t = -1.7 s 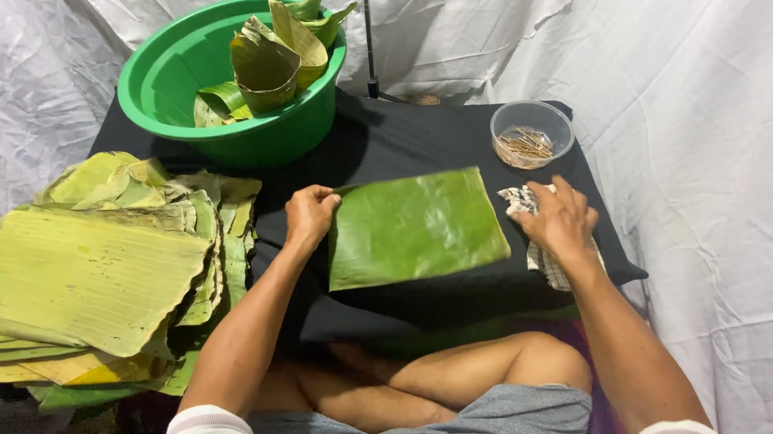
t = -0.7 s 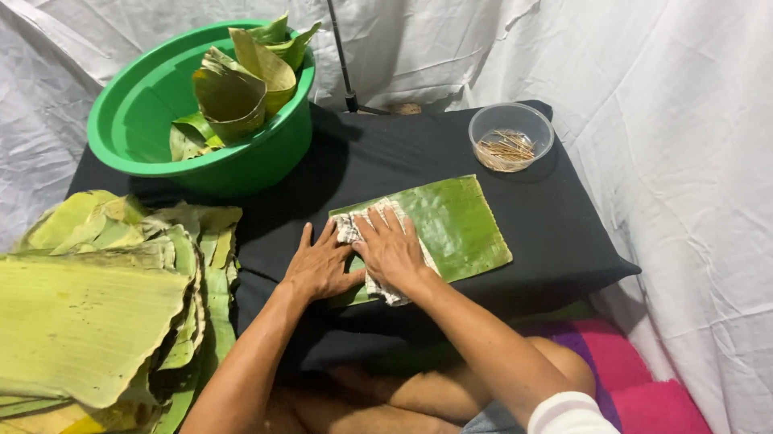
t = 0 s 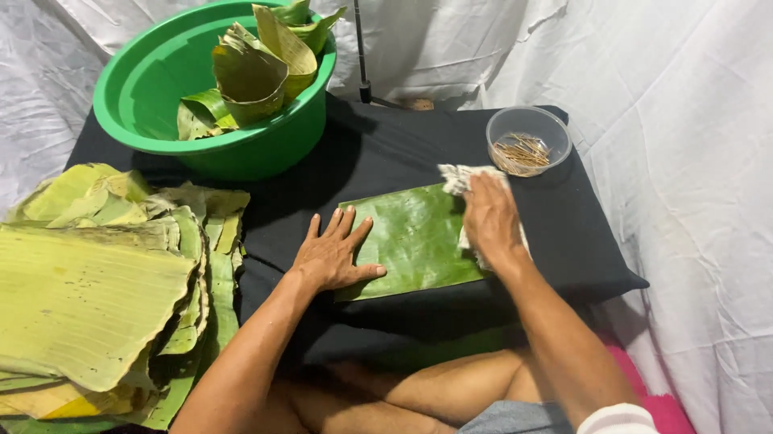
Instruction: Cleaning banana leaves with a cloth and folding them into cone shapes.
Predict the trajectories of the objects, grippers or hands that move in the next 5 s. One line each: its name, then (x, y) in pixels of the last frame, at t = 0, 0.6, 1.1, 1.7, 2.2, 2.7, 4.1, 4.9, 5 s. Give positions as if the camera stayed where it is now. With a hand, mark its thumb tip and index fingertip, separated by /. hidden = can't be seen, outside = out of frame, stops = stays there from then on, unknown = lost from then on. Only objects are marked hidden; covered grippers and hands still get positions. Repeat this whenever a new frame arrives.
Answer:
glossy green banana leaf: (418, 240) (426, 237) (422, 239) (424, 236) (425, 239) (412, 219) (421, 247) (423, 247) (422, 253)
white checkered cloth: (482, 211) (429, 208) (458, 221) (541, 220) (554, 228) stops
left hand: (387, 270)/(366, 222) (389, 268)/(363, 221) (386, 268)/(361, 218) (385, 267)/(361, 219) (354, 217)/(359, 194) (332, 188)/(342, 180) (408, 256)/(401, 227) (411, 237)/(402, 217) (408, 237)/(403, 218)
right hand: (466, 193)/(472, 177) (408, 203)/(427, 179) (427, 221)/(435, 200) (518, 217)/(528, 201) (484, 177)/(472, 176) (487, 160)/(479, 159) (482, 225)/(494, 210) (489, 234)/(482, 206) (491, 239)/(469, 217)

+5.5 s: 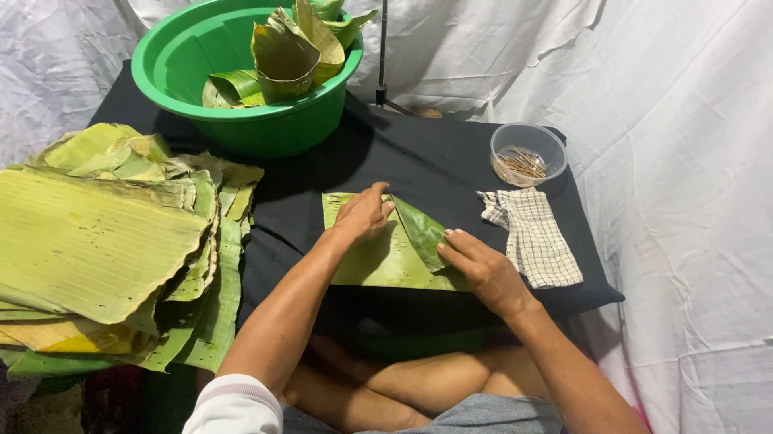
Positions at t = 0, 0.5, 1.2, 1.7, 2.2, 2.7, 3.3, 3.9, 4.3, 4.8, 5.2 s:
glossy green banana leaf: (405, 244) (408, 243) (407, 257) (411, 265) (403, 279) (420, 251) (432, 205) (445, 227) (431, 244) (415, 246) (409, 250)
left hand: (389, 205)/(385, 186) (394, 207)/(403, 211) (386, 233)/(392, 225) (382, 232)/(391, 221) (364, 253)/(380, 232) (393, 259)/(398, 246) (431, 231)/(407, 211) (421, 245)/(430, 235) (421, 254)/(430, 192) (419, 263)/(429, 202) (426, 281)/(415, 202)
right hand: (455, 259)/(437, 244) (479, 259)/(457, 224) (454, 271)/(451, 271) (511, 288)/(511, 280) (455, 291)/(462, 279) (497, 286)/(496, 270) (419, 256)/(443, 218) (439, 247)/(439, 234) (431, 267)/(425, 251) (427, 265)/(436, 234) (426, 267)/(433, 234)

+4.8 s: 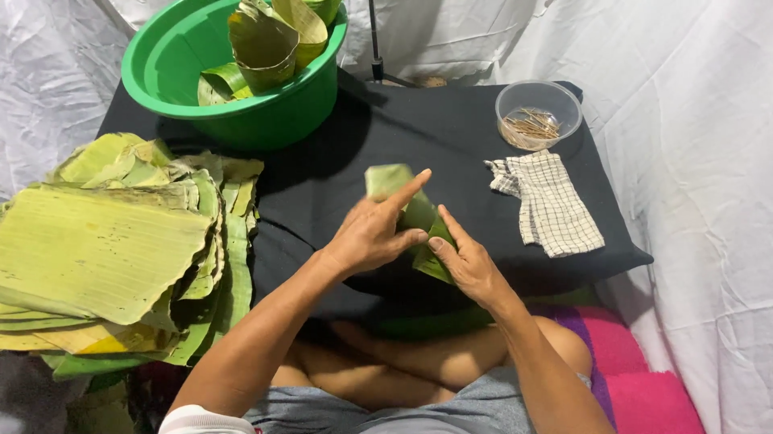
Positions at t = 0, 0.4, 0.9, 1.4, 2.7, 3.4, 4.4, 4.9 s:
glossy green banana leaf: (418, 221) (413, 226) (411, 222) (409, 208) (460, 163) (456, 160) (411, 184) (404, 202)
wooden toothpick: hidden hidden hidden hidden hidden (521, 94) (436, 200) (422, 218)
left hand: (423, 238)/(427, 174) (432, 256)/(414, 175) (409, 235)/(381, 165) (413, 227)/(378, 157) (471, 174)/(464, 153) (468, 170)/(460, 149) (427, 199)/(401, 160) (419, 217)/(396, 180)
right hand: (433, 240)/(441, 205) (433, 242)/(437, 206) (481, 219)/(464, 213) (459, 226)/(456, 213) (519, 126)/(515, 124) (529, 106)/(524, 99) (441, 213)/(439, 207) (431, 223)/(430, 218)

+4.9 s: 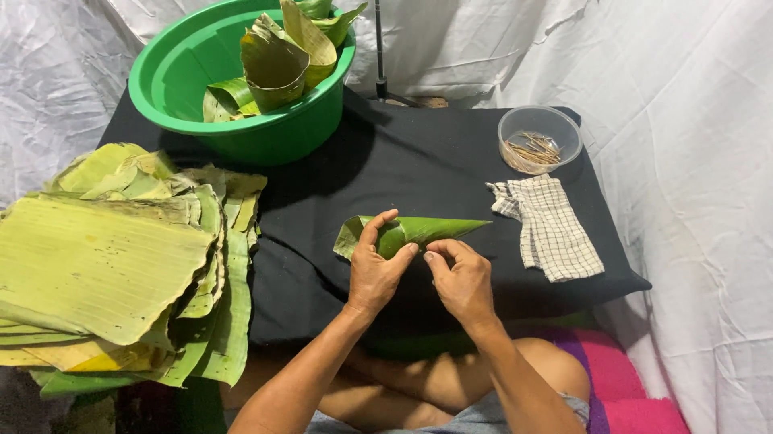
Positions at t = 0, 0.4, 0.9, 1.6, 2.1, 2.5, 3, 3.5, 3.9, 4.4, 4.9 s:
glossy green banana leaf: (405, 233) (406, 233) (403, 240) (388, 232) (373, 199) (374, 197) (378, 197) (334, 176) (216, 45) outside (230, 62)
left hand: (419, 249)/(398, 211) (403, 234)/(385, 216) (403, 241)/(388, 222) (405, 247)/(391, 205) (395, 231)/(340, 182) (396, 239)/(366, 196) (393, 250)/(366, 194) (340, 228)/(314, 166) (253, 127)/(189, 29) (212, 60)/outside (256, 117)/(216, 56)
right hand: (431, 255)/(430, 250) (424, 260)/(419, 246) (418, 266)/(419, 256) (436, 253)/(449, 222) (425, 254)/(427, 232) (417, 236)/(423, 204) (400, 228)/(401, 196) (361, 213)/(357, 177) (273, 120)/(258, 70) (229, 46)/outside (280, 101)/(268, 83)

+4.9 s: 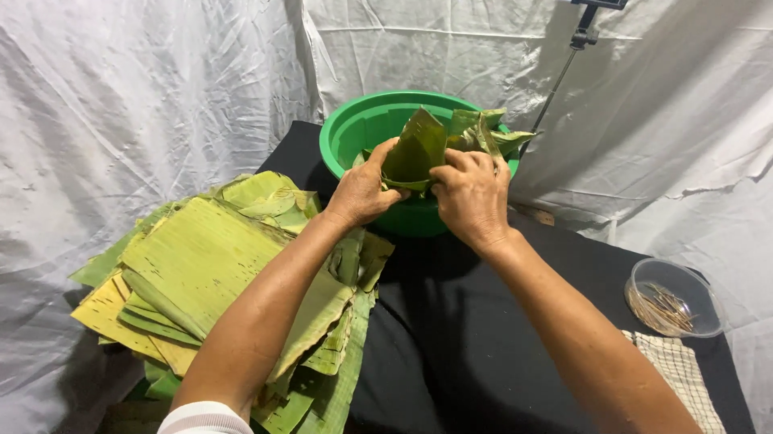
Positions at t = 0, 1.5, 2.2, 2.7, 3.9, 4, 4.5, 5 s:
long yellow-green banana leaf: (223, 271) (223, 271) (223, 271) (247, 283) (251, 282) (259, 281) (420, 313) (526, 354)
left hand: (410, 199)/(398, 142) (358, 200)/(339, 162) (235, 254)/(218, 231) (212, 251)/(190, 229) (152, 230)/(151, 228) (157, 232)/(156, 230) (313, 278)/(314, 235) (425, 314)/(434, 295)
right hand: (435, 191)/(432, 175) (407, 245)/(418, 212) (341, 316)/(350, 301) (328, 327)/(348, 314) (347, 320)/(351, 317) (358, 312)/(363, 309) (525, 329)/(532, 325) (616, 368)/(625, 363)

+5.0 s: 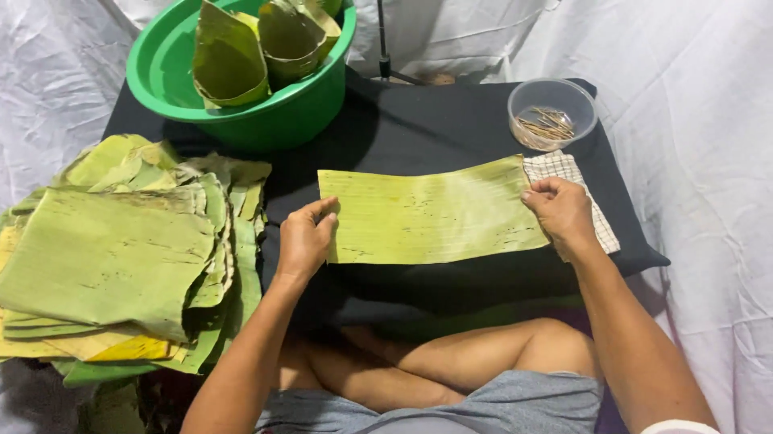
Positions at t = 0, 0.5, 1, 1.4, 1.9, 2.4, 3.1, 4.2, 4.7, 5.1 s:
white checkered cloth: (572, 195) (572, 195) (572, 195) (562, 197) (619, 186) (424, 196) (477, 198) (438, 194) (492, 207) (561, 192)
long yellow-green banana leaf: (429, 217) (440, 220) (450, 217) (448, 221) (441, 220) (457, 219) stops
left hand: (331, 219)/(334, 198) (352, 228)/(346, 201) (372, 231)/(373, 209) (347, 227)/(353, 203) (346, 223)/(346, 200) (375, 232)/(366, 225) (380, 249)/(363, 214) (379, 250)/(362, 214) (381, 252)/(366, 213) (382, 246)/(366, 215)
right hand: (521, 199)/(528, 192) (535, 206)/(547, 192) (538, 200)/(548, 189) (560, 220)/(557, 200) (647, 202)/(651, 196) (448, 212)/(446, 207) (443, 199)/(452, 172) (444, 199)/(424, 172) (466, 205)/(469, 180) (567, 184)/(566, 158)

